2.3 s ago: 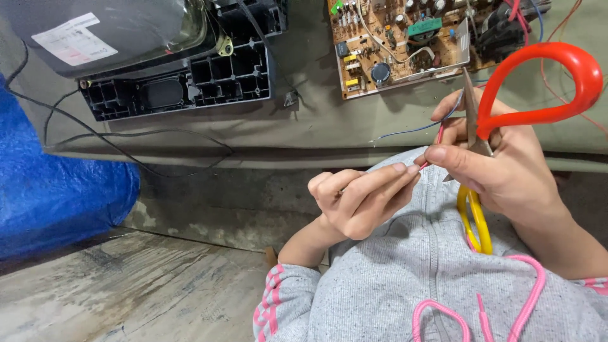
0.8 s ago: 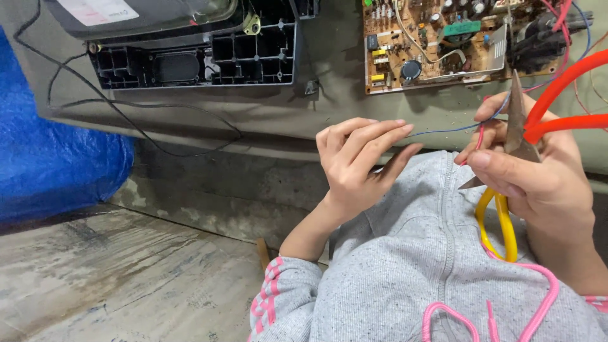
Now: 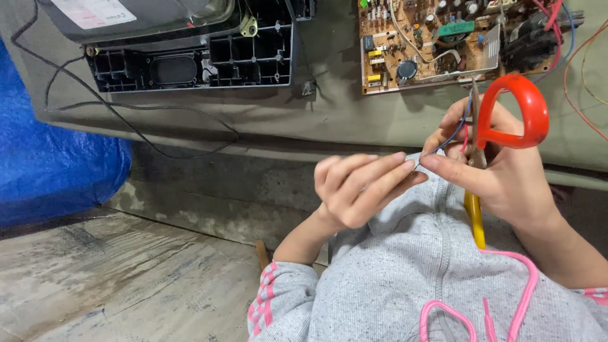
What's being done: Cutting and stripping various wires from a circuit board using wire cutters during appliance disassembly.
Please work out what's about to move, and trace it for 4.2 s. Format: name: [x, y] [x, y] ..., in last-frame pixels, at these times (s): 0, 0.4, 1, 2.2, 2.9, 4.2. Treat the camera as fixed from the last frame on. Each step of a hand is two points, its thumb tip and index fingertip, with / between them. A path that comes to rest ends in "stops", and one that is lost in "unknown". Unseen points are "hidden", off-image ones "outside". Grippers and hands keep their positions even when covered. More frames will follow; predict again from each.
scissors with red and yellow handles: [477, 157] [473, 157] [475, 161] [488, 162] [497, 160] [502, 162]
blue wire: [464, 119] [458, 111] [461, 113] [482, 109] [489, 107] [497, 107]
red wire: [465, 141] [465, 143] [468, 141] [482, 146] [493, 136] [500, 135]
left hand: [423, 171]/[412, 164] [408, 175]/[405, 176] [406, 169]/[401, 177] [422, 174]/[411, 169] [416, 181]/[407, 180] [427, 193]/[418, 194]
right hand: [426, 159]/[449, 130] [421, 158]/[438, 129] [420, 163]/[442, 132] [433, 160]/[457, 132] [440, 151]/[467, 125] [444, 153]/[475, 127]

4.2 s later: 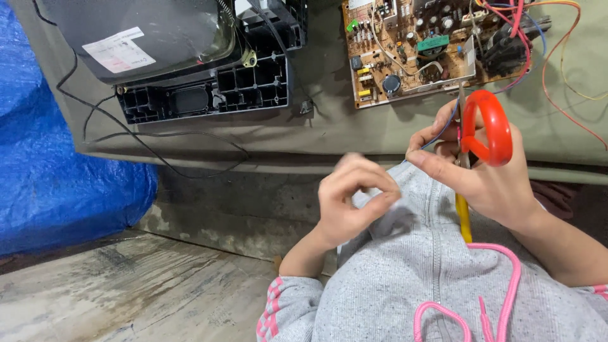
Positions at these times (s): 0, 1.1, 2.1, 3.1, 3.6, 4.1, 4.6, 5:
scissors with red and yellow handles: [464, 160] [458, 162] [456, 160] [457, 159] [484, 160] [477, 165] [492, 160] [468, 150]
blue wire: [453, 111] [445, 113] [443, 114] [445, 116] [442, 105] [472, 102] [488, 94] [447, 107]
red wire: [459, 136] [451, 141] [451, 137] [452, 134] [465, 133] [459, 147] [437, 140] [432, 134]
left hand: [397, 192]/[391, 194] [392, 170]/[385, 173] [394, 180]/[377, 193] [395, 175]/[362, 152] [375, 155]/[371, 147] [454, 167]/[452, 152] [425, 163]/[418, 161] [408, 170]/[399, 169]
right hand: [412, 155]/[437, 131] [408, 164]/[429, 135] [407, 157]/[431, 134] [407, 155]/[429, 129] [442, 157]/[441, 122] [443, 163]/[420, 130] [444, 156]/[434, 140] [418, 152]/[413, 111]

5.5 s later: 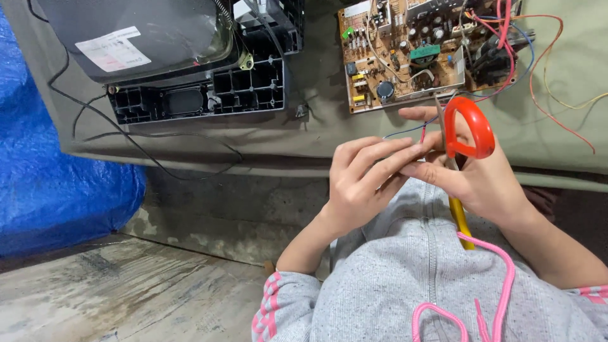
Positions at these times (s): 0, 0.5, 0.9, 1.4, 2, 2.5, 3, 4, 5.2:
scissors with red and yellow handles: [450, 163] [457, 161] [459, 157] [461, 163] [501, 149] [549, 160] [512, 166] [508, 165] [507, 166]
blue wire: [432, 121] [441, 116] [442, 113] [484, 98] [585, 20] [583, 71] [561, 66] stops
red wire: [423, 136] [414, 137] [422, 141] [429, 182] [471, 166] [528, 81] [513, 91] [507, 94] [502, 89]
left hand: [407, 162]/[414, 148] [401, 158]/[404, 151] [407, 173]/[394, 170] [402, 170]/[434, 159] [463, 146]/[482, 144] [494, 117]/[507, 105] [507, 134]/[511, 126] [493, 148]/[491, 136] [491, 153]/[470, 152]
right hand: [407, 164]/[418, 158] [419, 154]/[410, 145] [415, 158]/[414, 113] [433, 176]/[407, 113] [472, 160]/[458, 134] [547, 150]/[560, 110] [495, 187]/[519, 130] [477, 182]/[502, 137] [474, 187]/[491, 154]

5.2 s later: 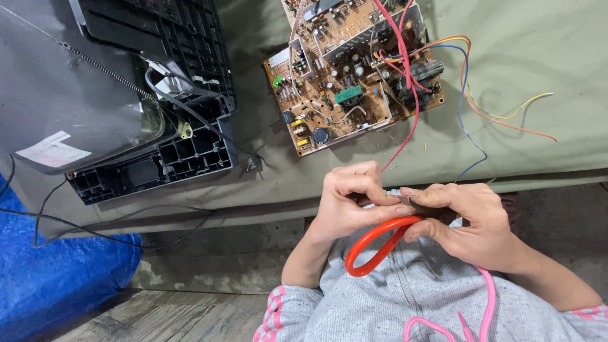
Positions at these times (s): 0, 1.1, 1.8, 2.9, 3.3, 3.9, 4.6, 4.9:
left hand: [409, 209]/[390, 210] [402, 198]/[399, 185] [401, 193]/[400, 178] [403, 200]/[393, 198] [405, 200]/[390, 202] [405, 199]/[383, 204] [401, 195]/[396, 192] [401, 190]/[399, 180]
right hand: [407, 238]/[416, 201] [419, 233]/[417, 177] [409, 224]/[417, 166] [407, 230]/[413, 185] [407, 229]/[411, 185] [405, 226]/[411, 185] [419, 220]/[417, 182] [444, 218]/[410, 174]

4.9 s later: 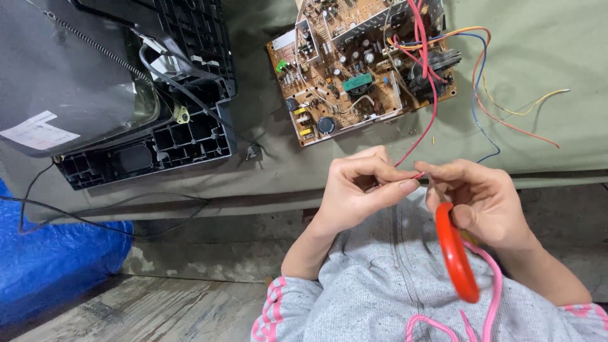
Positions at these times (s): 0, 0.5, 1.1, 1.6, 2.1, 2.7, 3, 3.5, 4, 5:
left hand: [414, 186]/[413, 176] [414, 189]/[413, 172] [414, 188]/[406, 181] [416, 192]/[402, 193] [417, 191]/[400, 195] [414, 186]/[414, 182] [415, 180]/[413, 175] [412, 183]/[417, 176] [412, 185]/[416, 173] [412, 195]/[416, 183]
right hand: [459, 217]/[422, 169] [428, 221]/[431, 161] [417, 218]/[424, 174] [417, 219]/[423, 178] [418, 218]/[422, 177] [461, 201]/[433, 175] [456, 206]/[423, 161] [429, 213]/[440, 172] [421, 212]/[432, 166] [416, 218]/[425, 174]

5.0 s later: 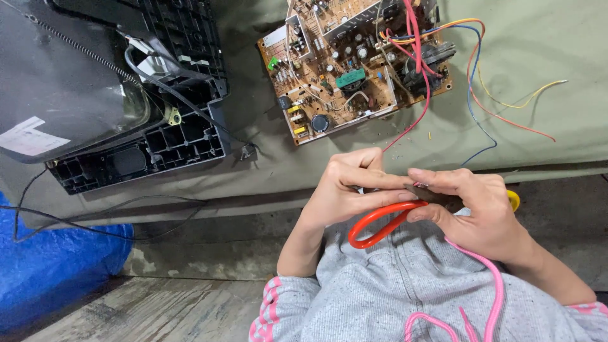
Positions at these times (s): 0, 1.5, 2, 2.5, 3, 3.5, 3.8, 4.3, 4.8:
scissors with red and yellow handles: [437, 199] [428, 213] [432, 214] [464, 210] [536, 163] [539, 168] [510, 160] [467, 162] [447, 178]
red wire: [415, 123] [410, 130] [416, 127] [419, 130] [414, 131] [418, 130] [432, 120] [425, 123] [420, 127]
left hand: [407, 195]/[411, 182] [400, 212]/[393, 211] [405, 206]/[401, 203] [398, 182]/[405, 173] [393, 182]/[397, 183] [392, 186]/[392, 177] [418, 200]/[420, 152] [382, 184]/[400, 157] [391, 191]/[413, 164]
right hand: [412, 217]/[420, 172] [406, 230]/[406, 197] [430, 223]/[415, 189] [470, 196]/[418, 165] outside/[571, 80] outside outside [473, 181]/[460, 96] [419, 193]/[440, 138]

